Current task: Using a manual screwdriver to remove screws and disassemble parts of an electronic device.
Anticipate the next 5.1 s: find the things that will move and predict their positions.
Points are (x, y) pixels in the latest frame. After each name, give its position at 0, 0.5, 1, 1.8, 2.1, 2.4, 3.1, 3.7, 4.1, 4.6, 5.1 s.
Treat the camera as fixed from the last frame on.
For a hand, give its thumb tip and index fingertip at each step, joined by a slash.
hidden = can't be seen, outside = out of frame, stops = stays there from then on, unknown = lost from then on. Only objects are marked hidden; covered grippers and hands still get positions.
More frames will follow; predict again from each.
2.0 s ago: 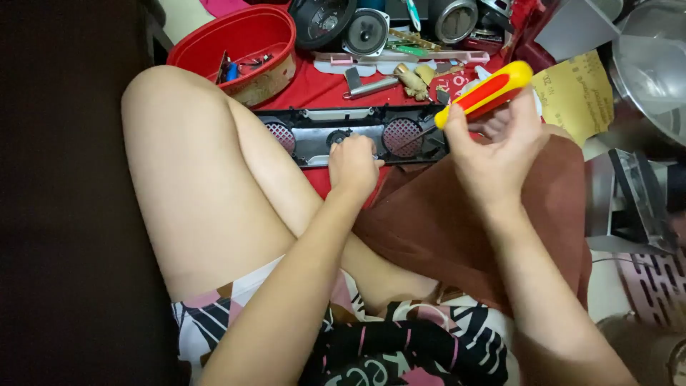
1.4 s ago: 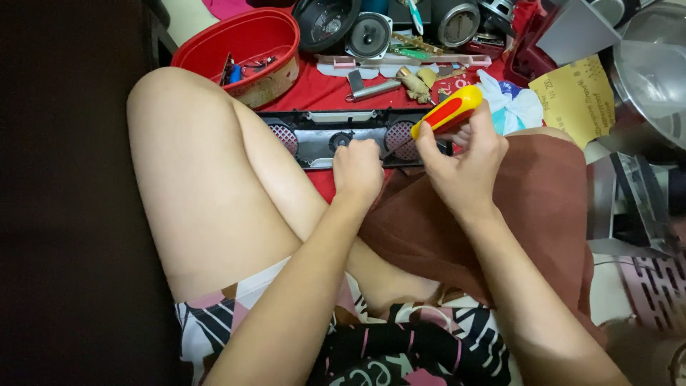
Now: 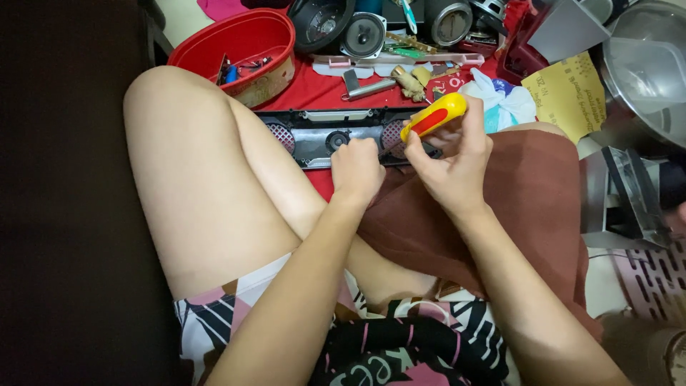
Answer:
yellow and red screwdriver: (421, 124) (427, 143) (416, 127) (418, 125) (417, 126) (409, 131) (401, 132) (401, 140) (403, 143) stops
right hand: (410, 135)/(440, 100) (423, 140)/(425, 112) (428, 139)/(413, 109) (421, 133)/(445, 112) (435, 135)/(429, 101) (418, 145)/(426, 85) (388, 123)/(430, 104) (408, 152)/(413, 122) (417, 154)/(419, 107) (411, 162)/(416, 135) (405, 147)/(429, 124)

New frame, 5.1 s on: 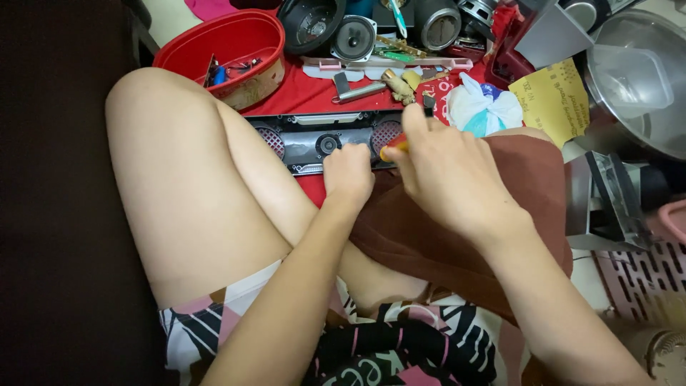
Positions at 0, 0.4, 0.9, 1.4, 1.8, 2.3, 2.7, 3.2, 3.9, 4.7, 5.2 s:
yellow and red screwdriver: (394, 148) (394, 150) (397, 145) (398, 145) (395, 147) (395, 148) (410, 136) (404, 141) (391, 151) (393, 156) (397, 152)
left hand: (358, 168)/(360, 163) (359, 170)/(360, 164) (361, 170)/(361, 163) (358, 169)/(361, 165) (357, 169)/(360, 165) (357, 167)/(359, 165) (420, 166)/(407, 135) (412, 153)/(407, 150) (401, 157)/(399, 148) (334, 170)/(328, 109) (337, 173)/(330, 113)
right hand: (395, 150)/(419, 127) (396, 159)/(419, 134) (397, 144)/(424, 132) (391, 133)/(423, 126) (393, 134)/(426, 133) (392, 129)/(431, 140) (399, 115)/(440, 118) (388, 142)/(435, 153) (394, 163)/(403, 145) (397, 164)/(413, 145) (406, 168)/(409, 144)

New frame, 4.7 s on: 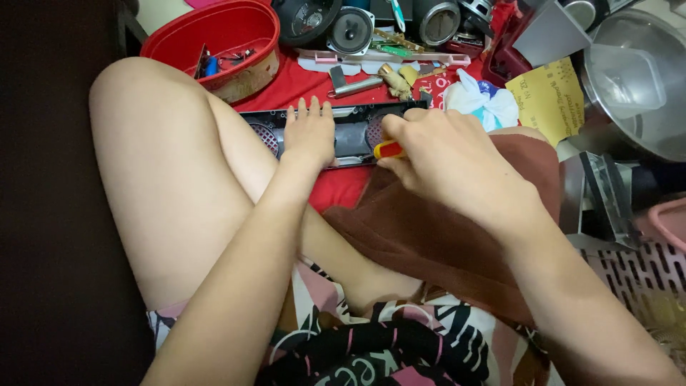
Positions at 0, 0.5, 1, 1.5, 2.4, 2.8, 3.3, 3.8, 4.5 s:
yellow and red screwdriver: (387, 150) (392, 145) (378, 154) (378, 156) (378, 157) (392, 147) (470, 144) (478, 143) (486, 142)
left hand: (330, 164)/(323, 102) (332, 167)/(325, 105) (326, 156)/(327, 99) (332, 162)/(326, 100) (335, 160)/(323, 100) (334, 161)/(323, 99) (335, 162)/(325, 99) (364, 162)/(365, 154) (348, 151)/(340, 83)
right hand: (391, 158)/(407, 139) (401, 162)/(404, 138) (382, 166)/(397, 151) (388, 168)/(393, 152) (386, 168)/(393, 155) (391, 156)/(409, 146) (486, 135)/(490, 134) (487, 146)/(493, 145) (493, 147)/(505, 144)

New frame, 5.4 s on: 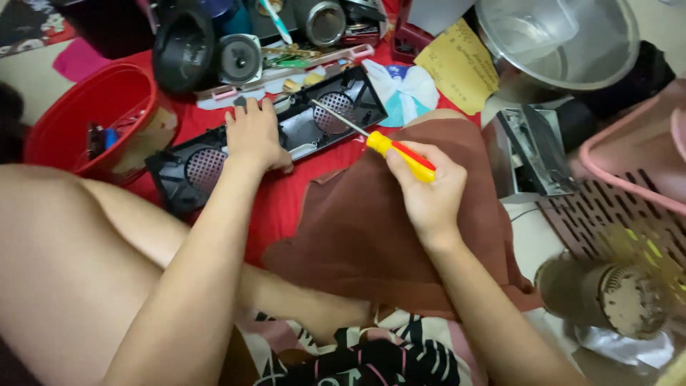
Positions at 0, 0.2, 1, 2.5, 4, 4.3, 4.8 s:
yellow and red screwdriver: (383, 146) (385, 145) (378, 138) (376, 150) (263, 198) (252, 199) (253, 190)
long black speaker panel with two round grilles: (269, 140) (284, 140) (289, 152) (283, 151) (279, 157) stops
left hand: (284, 162)/(264, 108) (302, 159)/(279, 111) (293, 185)/(249, 114) (255, 195)/(238, 186) (253, 184)/(257, 184) (249, 184)/(256, 187) (248, 185)/(256, 186)
right hand: (385, 150)/(397, 142) (386, 153)/(399, 143) (387, 144)/(398, 135) (412, 138)/(408, 133) (253, 197)/(267, 185) (241, 196)/(256, 187) (244, 195)/(252, 182)

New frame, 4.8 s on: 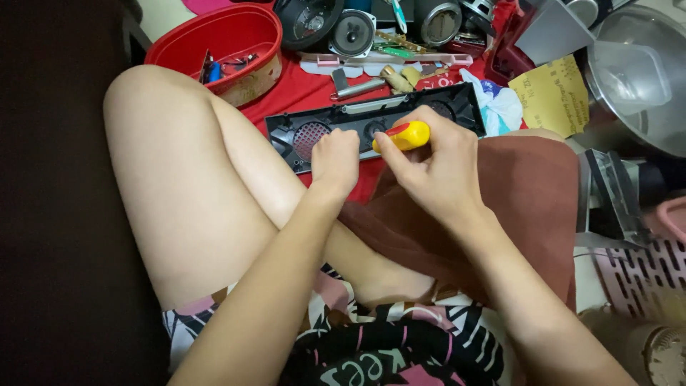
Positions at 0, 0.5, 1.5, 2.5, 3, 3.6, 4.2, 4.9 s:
yellow and red screwdriver: (392, 139) (386, 132) (384, 139) (375, 148) (385, 148) (381, 152) (389, 154) (383, 152)
right hand: (383, 142)/(394, 132) (402, 146)/(386, 111) (381, 119)/(419, 122) (389, 158)/(390, 139) (390, 159)/(398, 129) (385, 164)/(395, 146) (388, 160)/(407, 145) (387, 158)/(402, 146)

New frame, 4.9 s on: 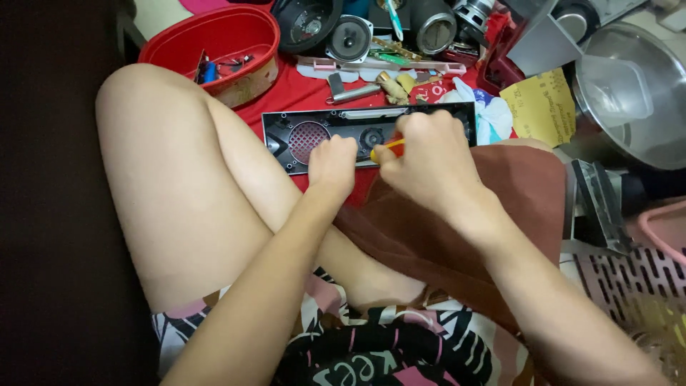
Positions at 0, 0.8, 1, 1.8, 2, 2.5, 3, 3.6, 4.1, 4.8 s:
yellow and red screwdriver: (383, 151) (513, 142) (520, 141) (514, 144) (511, 146) (489, 161) (387, 160) (368, 155) (356, 141) (386, 151)
long black speaker panel with two round grilles: (371, 138) (386, 131) (390, 130) (369, 135) (365, 134) (363, 132) (354, 136) (353, 137) (349, 136) (356, 137)
left hand: (338, 154)/(345, 155) (361, 150)/(359, 155) (368, 162)/(361, 155) (366, 162)/(362, 156) (359, 162)/(357, 157) (344, 165)/(331, 145) (320, 156)/(323, 155) (310, 149)/(316, 151) (320, 153)/(317, 154) (316, 152)/(320, 147)
right hand: (386, 156)/(401, 145) (541, 146)/(530, 152) (547, 146)/(537, 149) (537, 148)/(530, 149) (532, 151)/(527, 151) (506, 153)/(515, 151) (383, 162)/(397, 151) (359, 157)/(371, 143) (350, 156)/(350, 145) (391, 138)/(403, 144)

